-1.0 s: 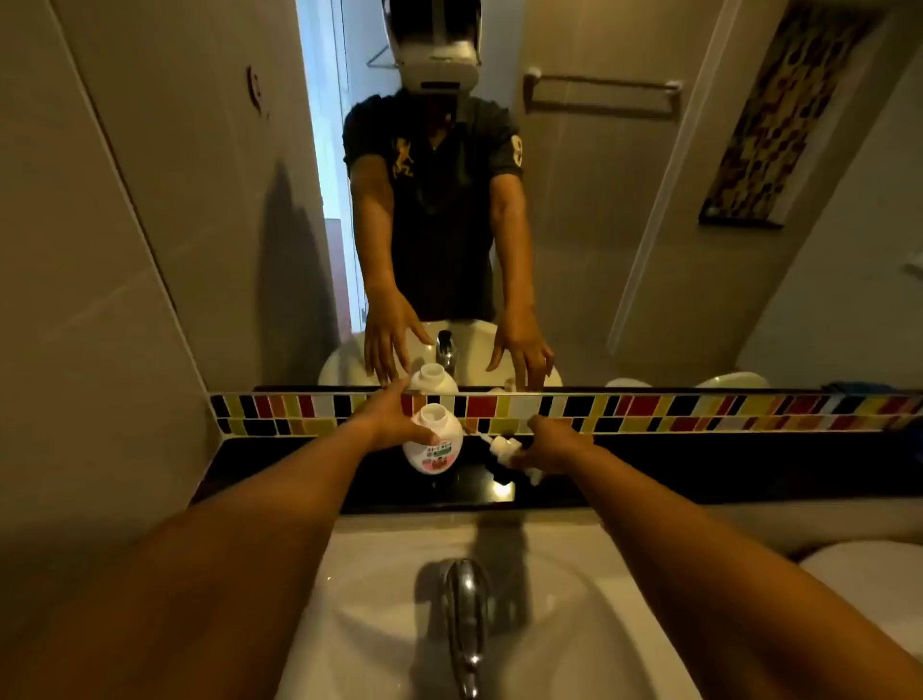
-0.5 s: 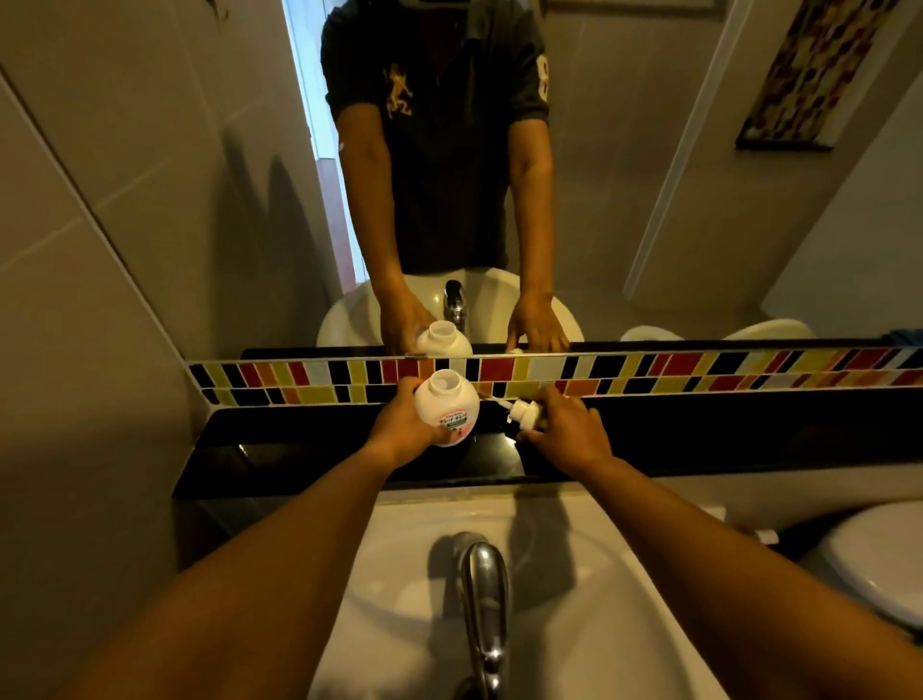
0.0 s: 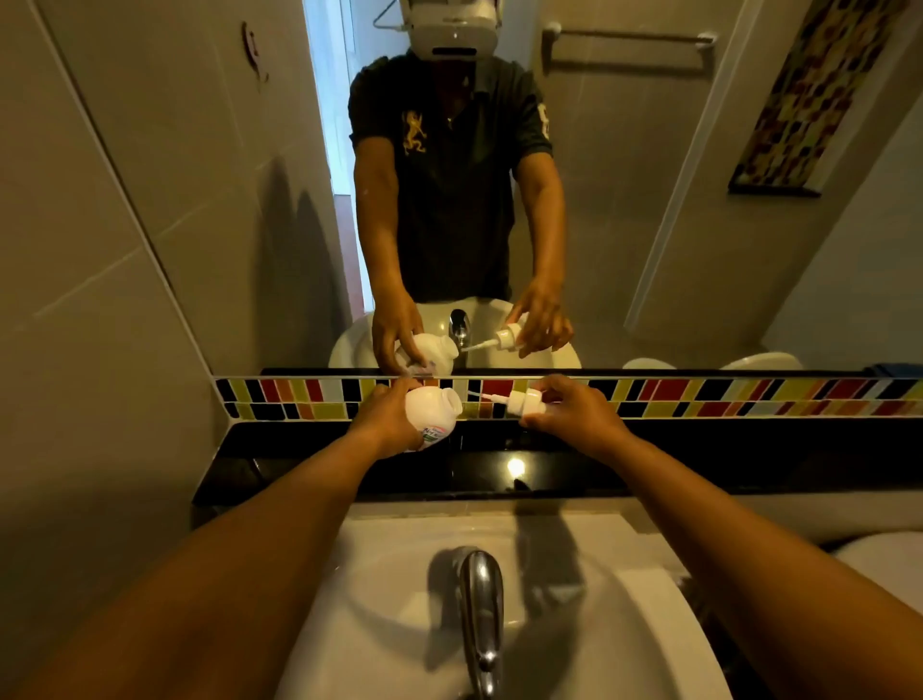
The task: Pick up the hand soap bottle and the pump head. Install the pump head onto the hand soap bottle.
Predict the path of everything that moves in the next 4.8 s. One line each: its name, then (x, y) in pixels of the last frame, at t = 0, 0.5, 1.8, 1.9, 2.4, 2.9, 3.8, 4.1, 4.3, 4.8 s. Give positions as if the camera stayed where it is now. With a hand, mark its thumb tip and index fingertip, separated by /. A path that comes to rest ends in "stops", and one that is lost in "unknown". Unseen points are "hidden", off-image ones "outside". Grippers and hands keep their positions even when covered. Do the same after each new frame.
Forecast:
white hand soap bottle: (431, 413) (449, 413) (474, 393) (475, 392) (463, 390) (472, 391) (476, 400) (474, 409) stops
white pump head: (525, 403) (497, 404) (526, 332) (526, 327) (510, 327) (526, 334) (530, 349) (523, 353) (517, 352) (505, 360)
left hand: (431, 444)/(421, 387) (440, 442)/(446, 384) (476, 414)/(470, 366) (478, 412)/(470, 364) (467, 409)/(461, 362) (473, 412)/(469, 364) (477, 424)/(475, 375) (474, 432)/(473, 386) (477, 427)/(470, 378) (480, 424)/(457, 377)
right hand: (522, 422)/(533, 388) (492, 424)/(489, 383) (490, 340)/(499, 361) (490, 339)/(495, 348) (494, 357)/(491, 337) (493, 355)/(493, 351) (503, 382)/(498, 362) (499, 390)/(491, 369) (491, 381)/(493, 366) (477, 386)/(486, 365)

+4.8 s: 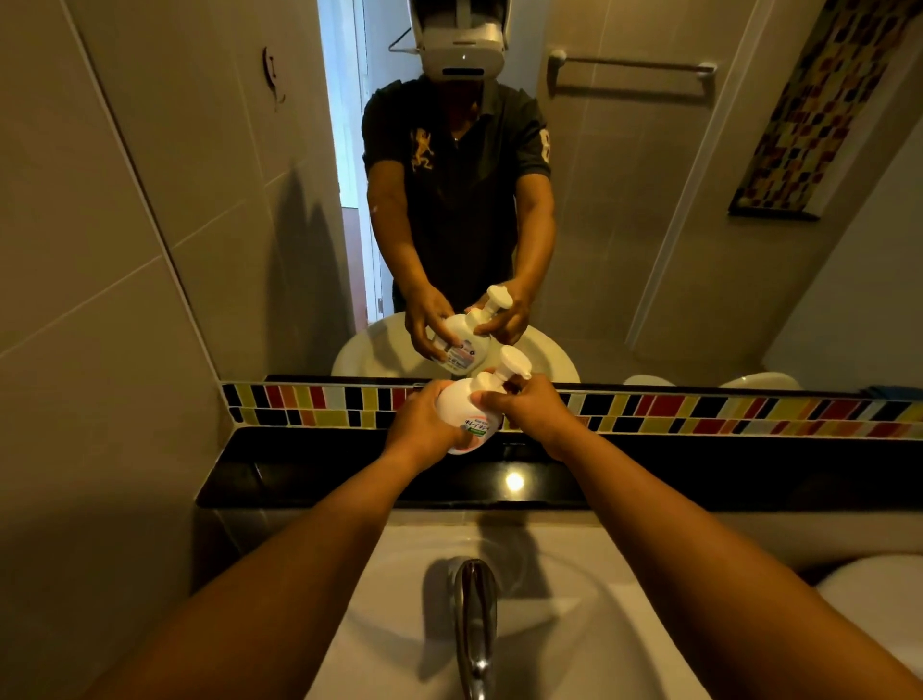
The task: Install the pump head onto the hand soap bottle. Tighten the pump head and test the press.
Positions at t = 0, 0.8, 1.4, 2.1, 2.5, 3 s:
white hand soap bottle: (467, 414) (464, 432) stops
white pump head: (503, 372) (466, 388) stops
left hand: (477, 434)/(456, 387) (469, 458)/(454, 413) (461, 461)/(451, 421) (465, 460)/(451, 423) (465, 459)/(451, 423) (459, 468)/(442, 415)
right hand: (475, 397)/(485, 376) (477, 452)/(476, 409) (498, 377)/(486, 378) (468, 372)/(459, 386) (468, 373)/(459, 385) (503, 369)/(492, 390)

